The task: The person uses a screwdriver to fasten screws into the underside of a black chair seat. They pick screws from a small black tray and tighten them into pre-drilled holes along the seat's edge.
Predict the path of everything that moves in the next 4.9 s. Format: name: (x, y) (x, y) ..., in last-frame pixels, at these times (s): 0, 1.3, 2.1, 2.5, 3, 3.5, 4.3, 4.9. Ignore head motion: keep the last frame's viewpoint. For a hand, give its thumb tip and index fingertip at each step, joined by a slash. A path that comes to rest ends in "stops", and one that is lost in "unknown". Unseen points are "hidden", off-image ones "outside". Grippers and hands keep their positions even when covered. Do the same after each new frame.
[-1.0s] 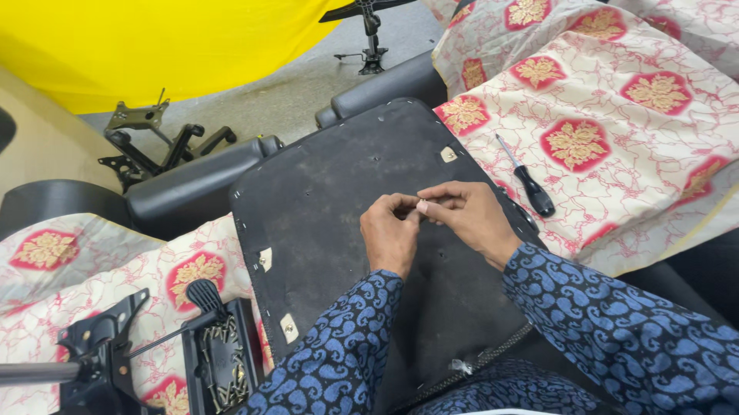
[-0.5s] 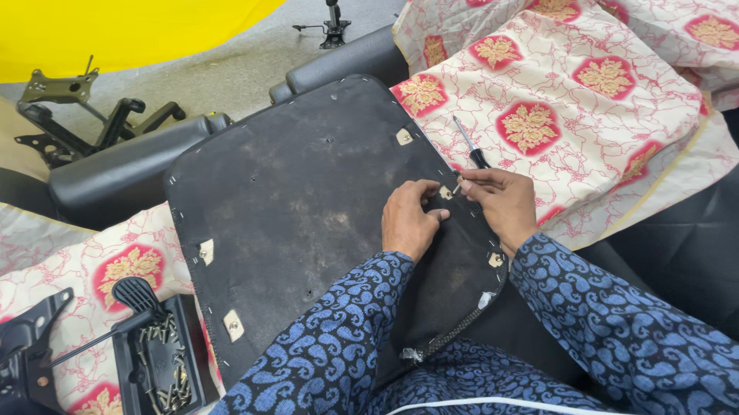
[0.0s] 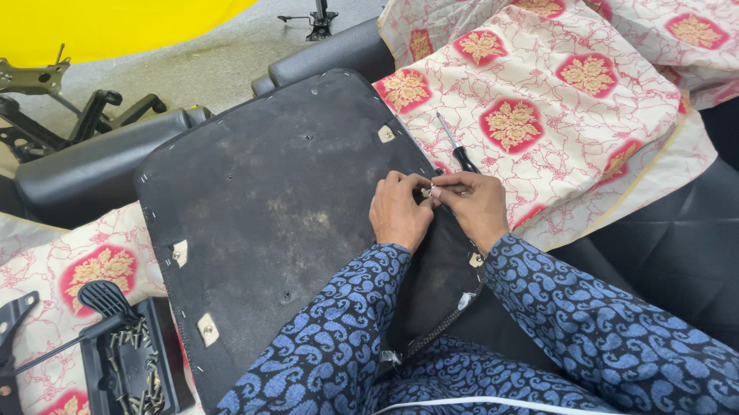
black-handled screwdriver: (461, 154) (461, 156) (467, 140) (460, 144) (450, 149) (454, 151) (443, 150) (451, 151)
right hand: (436, 193)/(435, 180) (461, 184)/(479, 168) (489, 106)/(515, 64) (471, 116)/(492, 69) (447, 110)/(457, 75) (459, 102)/(468, 76) (448, 111)/(452, 76) (453, 103)/(463, 76)

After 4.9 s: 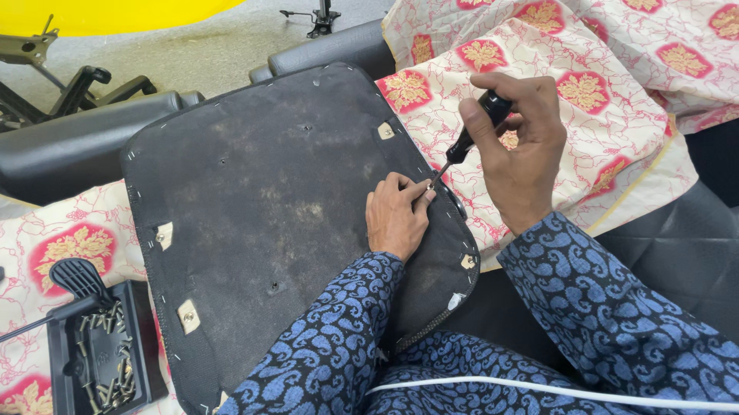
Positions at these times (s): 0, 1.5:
left hand: (431, 193)/(429, 185) (428, 222)/(421, 184)

